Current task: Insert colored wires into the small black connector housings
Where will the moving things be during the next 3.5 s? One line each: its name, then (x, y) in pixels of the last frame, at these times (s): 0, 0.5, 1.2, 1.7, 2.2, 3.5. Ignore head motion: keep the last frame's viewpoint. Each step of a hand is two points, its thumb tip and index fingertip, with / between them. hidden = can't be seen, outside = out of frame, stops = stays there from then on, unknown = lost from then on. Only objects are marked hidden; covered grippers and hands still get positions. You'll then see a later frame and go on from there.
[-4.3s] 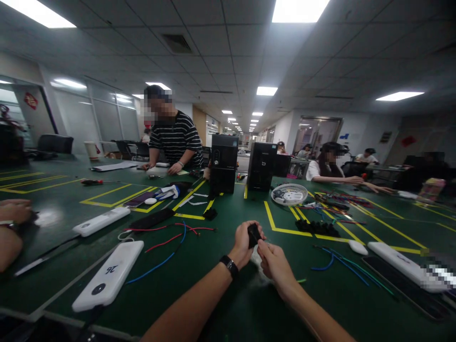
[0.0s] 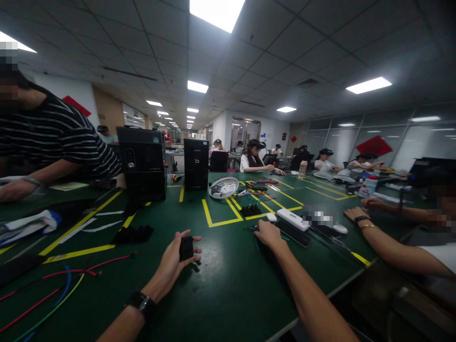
small black connector housing: (186, 248) (184, 242) (188, 242) (192, 242) (195, 243) (181, 242)
short blue wire: (255, 239) (225, 242) (198, 248) (200, 251) (203, 253) (182, 253)
left hand: (184, 233)/(191, 230) (175, 229)/(187, 230) (183, 230)/(192, 228) (189, 235)/(196, 229) (192, 236)/(199, 230) (176, 234)/(174, 223)
right hand: (257, 232)/(258, 228) (219, 224)/(215, 227) (189, 243)/(190, 255) (192, 243)/(196, 259) (193, 245)/(201, 263) (183, 256)/(181, 267)

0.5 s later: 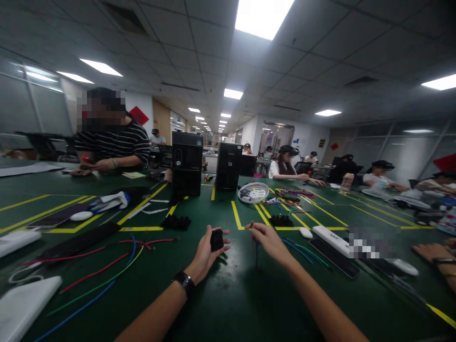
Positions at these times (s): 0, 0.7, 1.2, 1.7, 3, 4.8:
small black connector housing: (217, 239) (221, 240) (224, 241) (228, 243) (215, 239) (216, 240)
short blue wire: (256, 249) (230, 249) (232, 252) (236, 255) (217, 250) (222, 232)
left hand: (211, 226)/(220, 228) (219, 228)/(226, 227) (224, 234)/(229, 229) (227, 236)/(232, 231) (212, 230)/(210, 220) (207, 223)/(209, 223)
right hand: (252, 229)/(246, 231) (223, 241)/(223, 252) (227, 242)/(228, 258) (228, 244)/(232, 263) (218, 252)/(214, 262) (216, 251)/(216, 234)

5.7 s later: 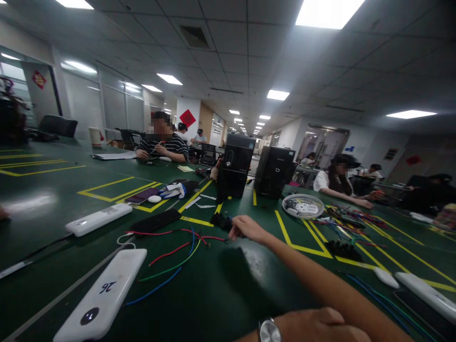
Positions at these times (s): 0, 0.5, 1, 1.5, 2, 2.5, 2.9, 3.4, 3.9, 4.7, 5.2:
short blue wire: (228, 237) (205, 257) stops
small black connector housing: (335, 248) (309, 245) (284, 243) (259, 253) (261, 250) (267, 252) (270, 253) (270, 253) (270, 254) (270, 252) (268, 261)
short blue wire: (381, 303) (369, 292) (359, 283) (349, 274) (313, 265) (288, 267) (290, 269) (290, 278) (287, 273) (291, 278) (290, 279)
right hand: (229, 221)/(225, 233) (288, 230)/(288, 223) (299, 261)/(290, 234) (343, 275)/(339, 269) (309, 255)/(305, 254) (285, 259)/(283, 267) (286, 260)/(284, 272) (286, 260)/(283, 273) (283, 263)/(281, 275) (286, 268)/(288, 282) (283, 269)/(281, 282)

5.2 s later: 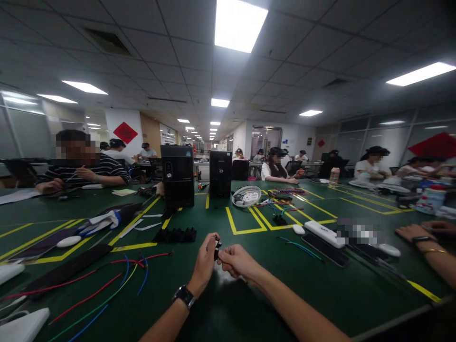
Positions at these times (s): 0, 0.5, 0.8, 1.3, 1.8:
small black connector housing: (217, 250) (212, 245) (210, 248) (208, 247) (211, 242)
short blue wire: (222, 256) (220, 249) (211, 256) (211, 254) (214, 250)
left hand: (215, 236)/(222, 239) (207, 231)/(216, 240) (203, 235)/(212, 240) (203, 233)/(214, 238) (201, 226)/(214, 232)
right hand: (220, 251)/(220, 262) (224, 247)/(220, 259) (213, 262)/(213, 269) (214, 259)/(213, 271) (215, 254)/(215, 267)

